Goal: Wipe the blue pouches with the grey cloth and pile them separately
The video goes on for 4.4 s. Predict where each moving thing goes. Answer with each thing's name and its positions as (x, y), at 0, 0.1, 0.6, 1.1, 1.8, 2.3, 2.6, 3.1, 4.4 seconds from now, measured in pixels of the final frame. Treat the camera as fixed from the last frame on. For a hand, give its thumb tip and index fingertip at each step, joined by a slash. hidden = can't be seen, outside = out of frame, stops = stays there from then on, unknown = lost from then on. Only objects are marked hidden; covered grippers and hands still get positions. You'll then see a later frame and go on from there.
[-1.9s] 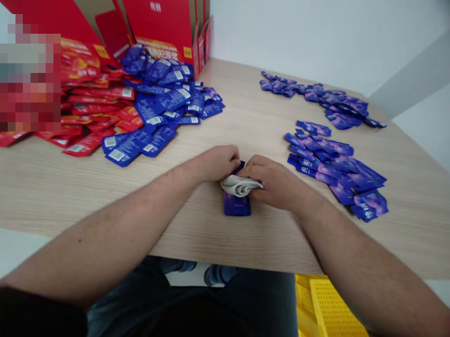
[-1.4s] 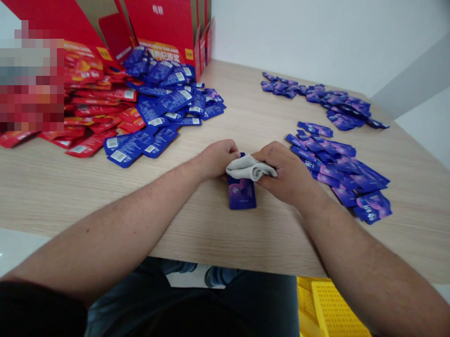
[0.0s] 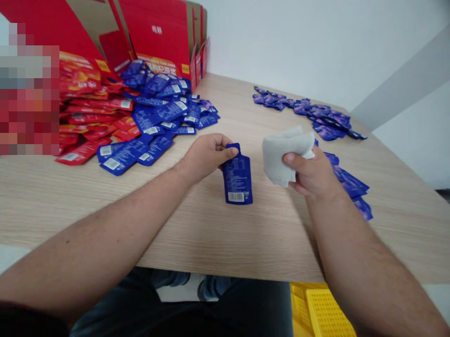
grey cloth: (285, 155) (277, 160) (246, 185) (259, 173) (250, 174) (249, 174) (257, 195) (250, 207) (256, 164)
blue pouch: (237, 176) (233, 185) (235, 185) (221, 172) (206, 107) (218, 115) stops
blue pouch: hidden hidden hidden hidden hidden hidden hidden (299, 157) (246, 147)
left hand: (237, 152)/(234, 153) (238, 159)/(235, 162) (236, 159)/(233, 163) (219, 147)/(216, 152) (198, 107)/(194, 100) (203, 116)/(197, 108) (232, 141)/(230, 134) (283, 158)/(275, 163) (236, 154)/(226, 159)
right hand: (283, 156)/(278, 147) (265, 165)/(267, 156) (246, 192)/(237, 186) (253, 182)/(255, 176) (248, 180)/(243, 173) (246, 180)/(241, 175) (254, 201)/(247, 195) (250, 215)/(245, 206) (256, 162)/(248, 157)

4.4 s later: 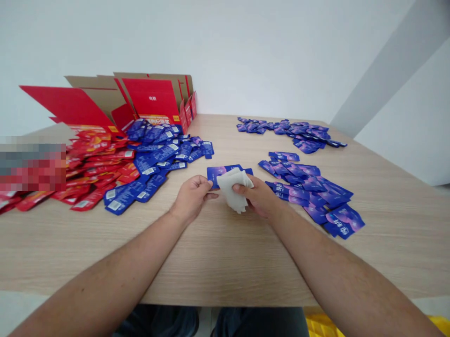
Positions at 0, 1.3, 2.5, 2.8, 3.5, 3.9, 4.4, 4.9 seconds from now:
grey cloth: (235, 189) (227, 201) (225, 233) (222, 219) (222, 216) (221, 219) (221, 213) (226, 235)
blue pouch: (225, 175) (225, 213) (221, 207) (221, 210) (219, 206) stops
left hand: (217, 182)/(210, 188) (225, 193)/(221, 194) (224, 192)/(218, 193) stops
right hand: (232, 188)/(229, 183) (233, 209)/(221, 201) (231, 233)/(219, 231) (230, 223)/(217, 216) (225, 221)/(216, 215) (226, 222)/(216, 217) (226, 220)/(217, 213) (232, 235)/(220, 233)

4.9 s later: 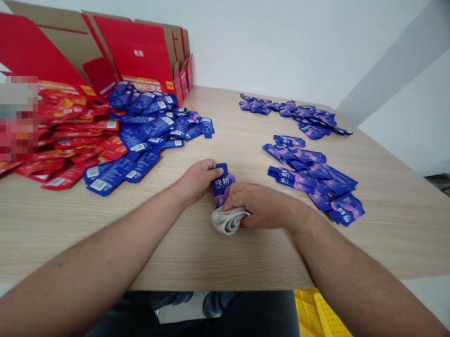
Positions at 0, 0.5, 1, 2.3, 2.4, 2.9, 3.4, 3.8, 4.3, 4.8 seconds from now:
grey cloth: (229, 220) (233, 219) (231, 211) (254, 190) (257, 185) (230, 222) (232, 230) (230, 214) (229, 226) (237, 191)
blue pouch: (224, 190) (224, 191) (224, 193) (226, 173) (225, 184) (225, 188) (224, 192) (221, 193) (222, 192) (189, 161)
left hand: (225, 172)/(219, 172) (225, 173)/(219, 173) (226, 175)/(221, 176) (220, 163)/(217, 162) (224, 166)/(219, 167) (225, 171)/(222, 174) (225, 171)/(223, 175) (226, 173)/(223, 176) (224, 171)/(222, 174) (177, 136)/(178, 144)
right hand: (235, 220)/(223, 218) (241, 221)/(227, 221) (237, 217)/(223, 214) (254, 202)/(251, 191) (254, 198)/(252, 187) (238, 221)/(223, 222) (241, 226)/(225, 227) (238, 215)/(224, 213) (235, 223)/(222, 222) (242, 197)/(232, 193)

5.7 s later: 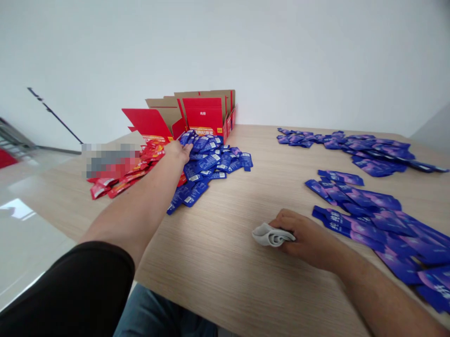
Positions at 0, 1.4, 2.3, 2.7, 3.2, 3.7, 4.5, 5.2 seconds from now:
grey cloth: (272, 236) (258, 237) (263, 236) (296, 221) (283, 210) (273, 250) (278, 218) (280, 268)
blue pouch: (345, 226) (351, 226) (285, 194) (260, 220) (275, 229) (263, 227) (267, 235) (262, 230)
left hand: (181, 143)/(178, 137) (322, 205)/(324, 206) (265, 170)/(262, 171) (255, 193)/(252, 193) (263, 211)/(261, 214) (261, 205)/(261, 211) (263, 208)/(263, 213) (260, 204)/(260, 209)
right hand: (278, 242)/(266, 237) (265, 243)/(256, 238) (270, 244)/(258, 236) (296, 226)/(295, 227) (281, 214)/(278, 208) (285, 252)/(268, 249) (281, 234)/(269, 227) (287, 263)/(269, 261)

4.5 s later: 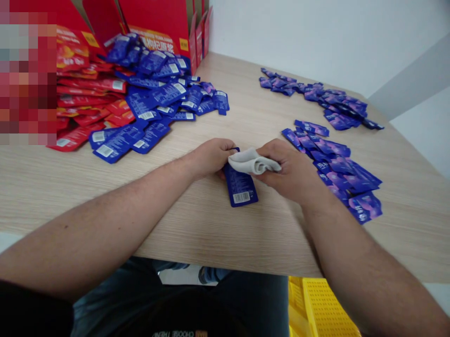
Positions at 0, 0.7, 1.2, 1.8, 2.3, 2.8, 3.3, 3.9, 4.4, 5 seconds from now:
grey cloth: (253, 164) (249, 210) (266, 163) (288, 147) (253, 201) (253, 179) (261, 163) (250, 173) (241, 180) (237, 183)
blue pouch: (240, 181) (235, 176) (230, 183) (242, 177) (237, 175) (238, 181) (230, 165) (129, 46) (125, 41) (125, 41)
left hand: (237, 155)/(237, 161) (234, 152)/(234, 157) (222, 158)/(235, 158) (239, 155)/(235, 159) (238, 156)/(235, 160) (238, 156)/(235, 161) (223, 140)/(221, 144) (123, 49)/(116, 34) (208, 102)/(207, 96) (283, 172)/(291, 158)
right hand: (254, 180)/(243, 173) (256, 205)/(240, 205) (262, 171)/(260, 162) (277, 155)/(276, 146) (256, 199)/(243, 198) (253, 189)/(240, 182) (258, 173)/(255, 169) (250, 180)/(240, 173) (245, 189)/(237, 185) (243, 190)/(232, 184)

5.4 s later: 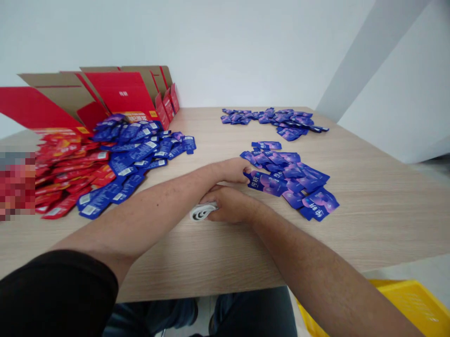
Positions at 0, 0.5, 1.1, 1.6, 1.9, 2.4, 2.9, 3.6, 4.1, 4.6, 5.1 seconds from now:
grey cloth: (203, 212) (205, 212) (232, 178) (196, 190) (201, 232) (198, 234) (198, 235) (218, 184) (206, 195) (205, 201) (209, 196)
blue pouch: (265, 183) (170, 162) (191, 206) (188, 205) (188, 207) (187, 204) (185, 200) (196, 199) (197, 209) stops
left hand: (246, 183)/(246, 181) (173, 152)/(173, 154) (198, 187)/(195, 190) (197, 186)/(193, 190) (199, 185)/(191, 192) (198, 183)/(191, 190) (194, 180)/(190, 186) (193, 188)/(198, 182) (202, 188)/(202, 191) (202, 185)/(200, 190) (201, 193)/(207, 190)
right hand: (209, 216)/(199, 214) (213, 216)/(203, 215) (228, 179)/(229, 176) (202, 195)/(191, 191) (208, 227)/(195, 230) (203, 228)/(192, 230) (205, 231)/(189, 233) (212, 188)/(216, 181) (213, 199)/(202, 194) (210, 205)/(203, 204) (213, 198)/(206, 195)

